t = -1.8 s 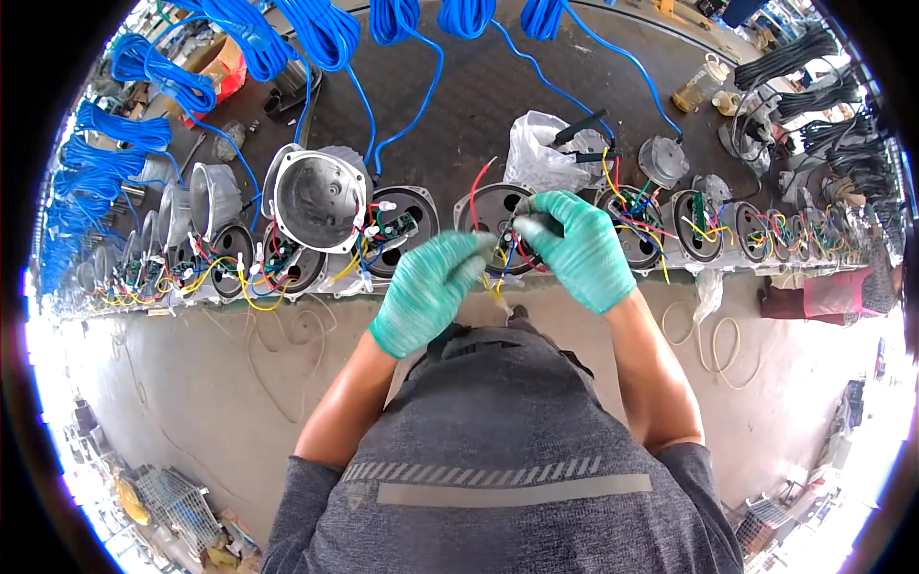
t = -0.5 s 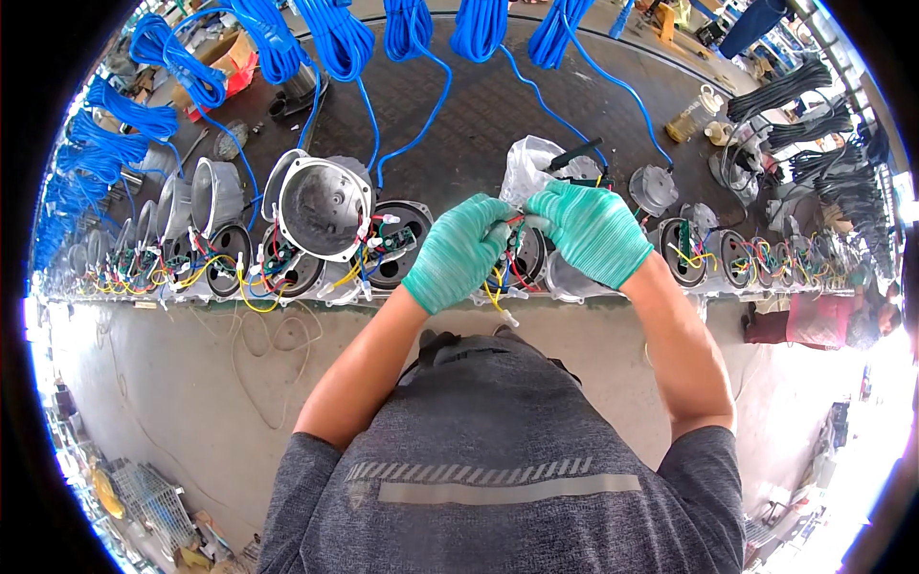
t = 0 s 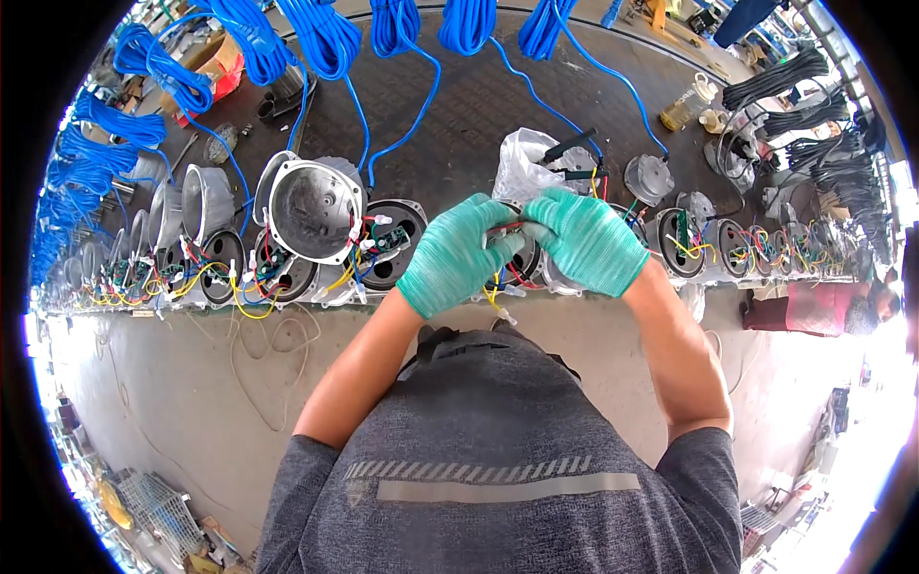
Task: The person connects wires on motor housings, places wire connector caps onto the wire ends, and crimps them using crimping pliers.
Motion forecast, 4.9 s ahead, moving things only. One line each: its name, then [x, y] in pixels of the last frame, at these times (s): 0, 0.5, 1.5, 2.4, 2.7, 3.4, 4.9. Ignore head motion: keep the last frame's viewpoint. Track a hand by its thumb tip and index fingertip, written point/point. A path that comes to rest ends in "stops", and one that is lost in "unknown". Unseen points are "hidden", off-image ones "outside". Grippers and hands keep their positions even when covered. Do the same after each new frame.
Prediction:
left hand: [514, 237]/[511, 218] [517, 242]/[516, 226] [511, 246]/[514, 231] [513, 242]/[513, 230] [520, 253]/[515, 238] [511, 262]/[508, 245] [535, 247]/[524, 245]
right hand: [537, 230]/[535, 223] [529, 235]/[533, 240] [535, 229]/[527, 255] [541, 246]/[524, 232] [536, 245]/[534, 232] [532, 184]/[523, 181] [540, 160]/[536, 163]

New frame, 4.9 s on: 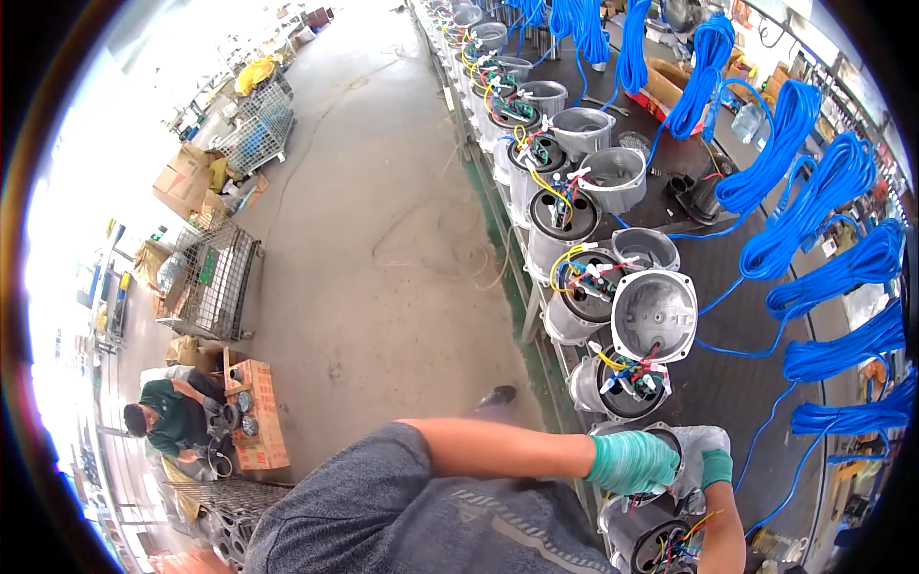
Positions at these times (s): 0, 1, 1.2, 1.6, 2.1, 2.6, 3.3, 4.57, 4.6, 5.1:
black crimping pliers: [692, 502] [692, 502] [692, 502] [692, 502] [692, 502] [692, 502] [730, 488] [628, 515] [628, 514] [655, 543]
white wire connector cap: hidden [747, 487] [724, 513] [687, 490] [670, 491] [669, 488] [671, 486] [658, 494] [658, 494] [674, 479]
right hand: [702, 454]/[698, 452] [749, 483]/[748, 476] [712, 520]/[716, 511] [683, 492]/[689, 489] [661, 497]/[668, 488] [734, 496]/[740, 488] [722, 512]/[735, 502] [592, 521]/[643, 509] [592, 518]/[641, 508] [621, 559]/[669, 525]

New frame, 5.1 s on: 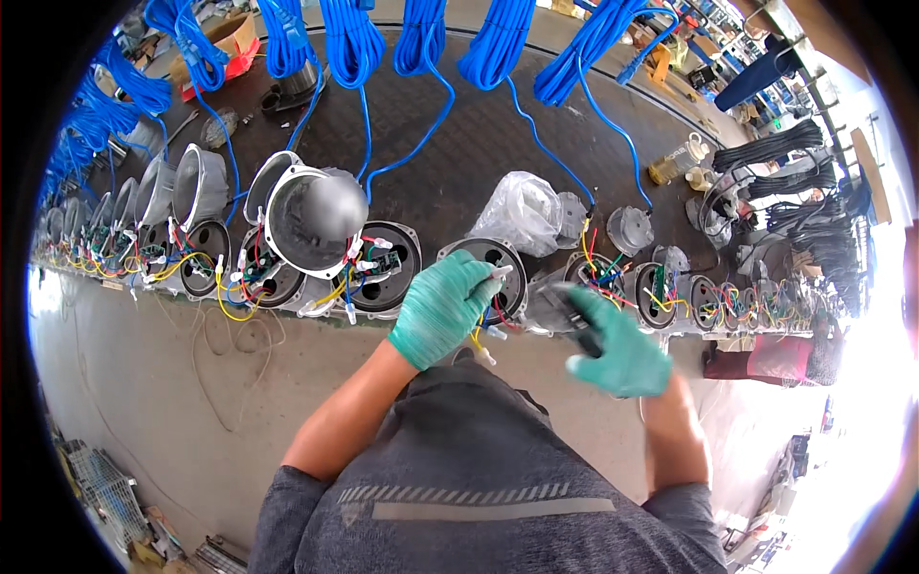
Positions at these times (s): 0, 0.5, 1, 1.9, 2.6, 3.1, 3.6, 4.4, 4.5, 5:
black crimping pliers: [572, 319] [603, 226] [572, 215] [580, 211] [580, 211] [580, 211] [580, 211] hidden hidden hidden
gray metal motor cover with blue cord: [569, 218] [569, 218] [569, 218] [569, 218] [569, 218] [569, 218] [598, 215] [549, 197] [516, 206] [461, 219]
left hand: [498, 287]/[496, 277] [497, 287]/[489, 279] [493, 283]/[486, 272] [483, 331]/[494, 307] [497, 300]/[507, 282] [439, 330]/[447, 308] [357, 363]/[356, 346] [508, 265]/[466, 137] [486, 214]/[453, 133] [413, 209]/[396, 163]
right hand: [574, 354]/[563, 287] [576, 227]/[586, 206] [572, 218]/[584, 199] [516, 314]/[513, 317] [520, 296]/[532, 299] [600, 218]/[606, 206] [595, 195]/[601, 196] [552, 147]/[505, 133] [529, 145]/[486, 134] [453, 251]/[459, 205]

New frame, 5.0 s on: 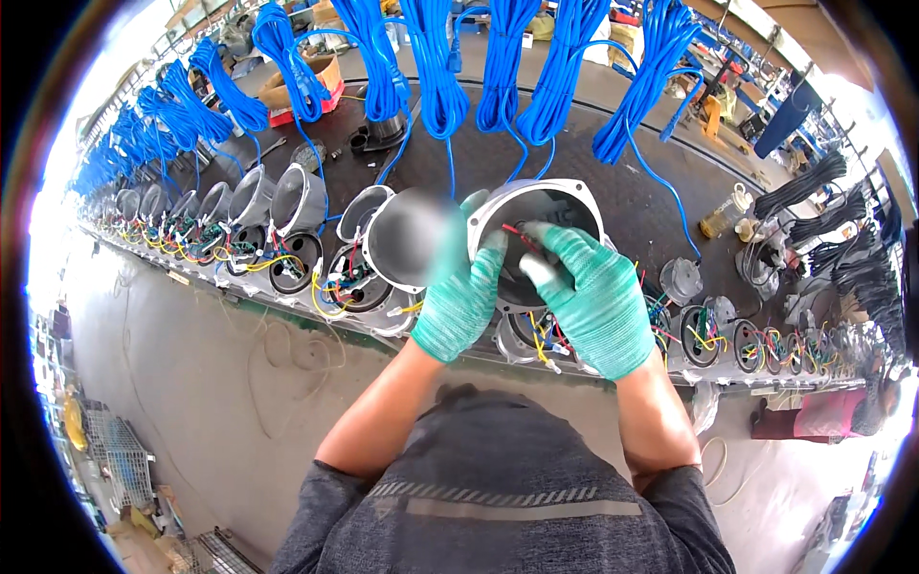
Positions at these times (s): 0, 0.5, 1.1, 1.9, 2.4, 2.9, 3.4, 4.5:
gray metal motor cover with blue cord: [536, 244] [527, 254] [525, 243] [557, 230] [560, 264] [522, 265] [531, 261] [531, 261]
left hand: [499, 236]/[486, 201] [491, 257]/[485, 216] [481, 252]/[484, 224] [521, 203]/[513, 185] [535, 253]/[547, 226] [549, 295]/[552, 281] [547, 286]/[550, 275] [566, 311]/[574, 302]
right hand: [530, 265]/[535, 233] [518, 277]/[510, 256] [518, 395]/[500, 368] [578, 270]/[589, 267] [567, 285]/[568, 286] [559, 286]/[565, 285] [581, 329]/[583, 320] [583, 284]/[588, 283]

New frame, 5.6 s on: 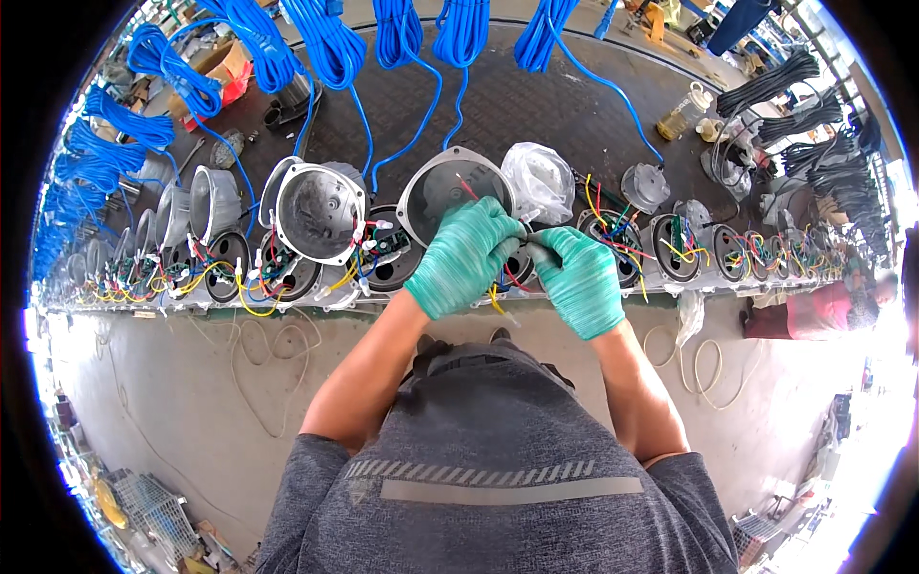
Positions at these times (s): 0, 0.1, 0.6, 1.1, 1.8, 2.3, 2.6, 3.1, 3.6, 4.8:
left hand: [512, 244]/[519, 232] [513, 247]/[519, 233] [515, 256]/[519, 243] [513, 257]/[518, 241] [512, 259]/[518, 241] [509, 259]/[516, 239] [513, 258]/[517, 237] [512, 264]/[519, 248] [516, 270]/[517, 262] [516, 259]/[516, 244]
right hand: [532, 250]/[535, 239] [531, 249]/[535, 240] [522, 250]/[520, 260] [534, 265]/[535, 251] [527, 259]/[533, 247] [539, 259]/[526, 238] [532, 250]/[537, 238] [578, 164]/[571, 164] [513, 181]/[521, 185] [525, 382]/[509, 364]

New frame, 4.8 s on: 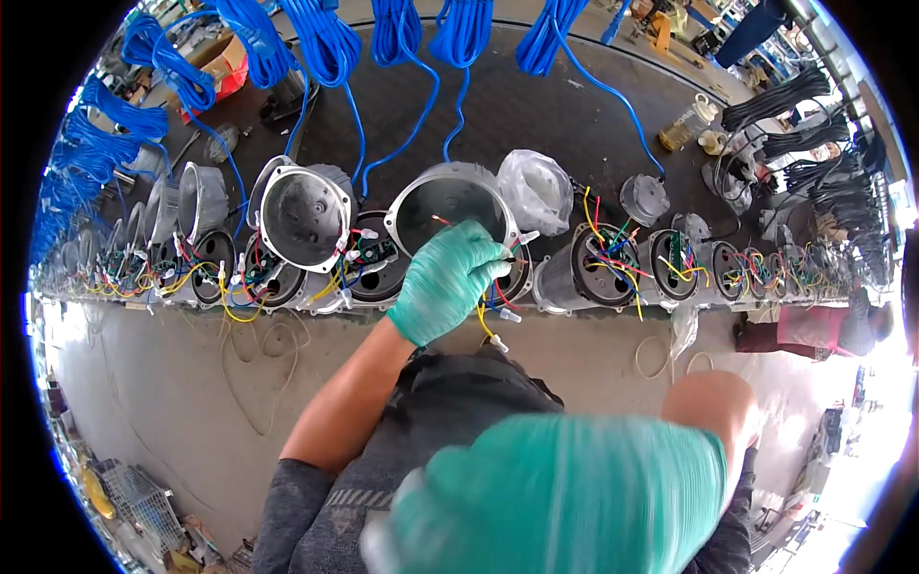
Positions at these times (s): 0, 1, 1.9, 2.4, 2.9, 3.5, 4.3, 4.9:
black crimping pliers: [593, 202] [593, 202] [581, 199] [671, 136] [541, 310] [525, 293] [638, 168] [597, 155]
white wire connector cap: hidden [508, 263] [511, 283] [508, 269] [512, 265] [514, 264] [507, 270] hidden
left hand: [504, 272]/[503, 257] [502, 277]/[499, 257] [495, 293]/[496, 274] [493, 279]/[493, 265] [498, 276]/[498, 261] [497, 275]/[495, 262] [496, 275]/[495, 262] [482, 270]/[480, 263]
right hand: [508, 407]/[490, 389] [509, 267]/[519, 256] [592, 209]/[593, 203] [687, 150]/[645, 133] [537, 340]/[546, 280] [522, 321]/[529, 277] [628, 196]/[643, 151] [588, 176]/[591, 156]

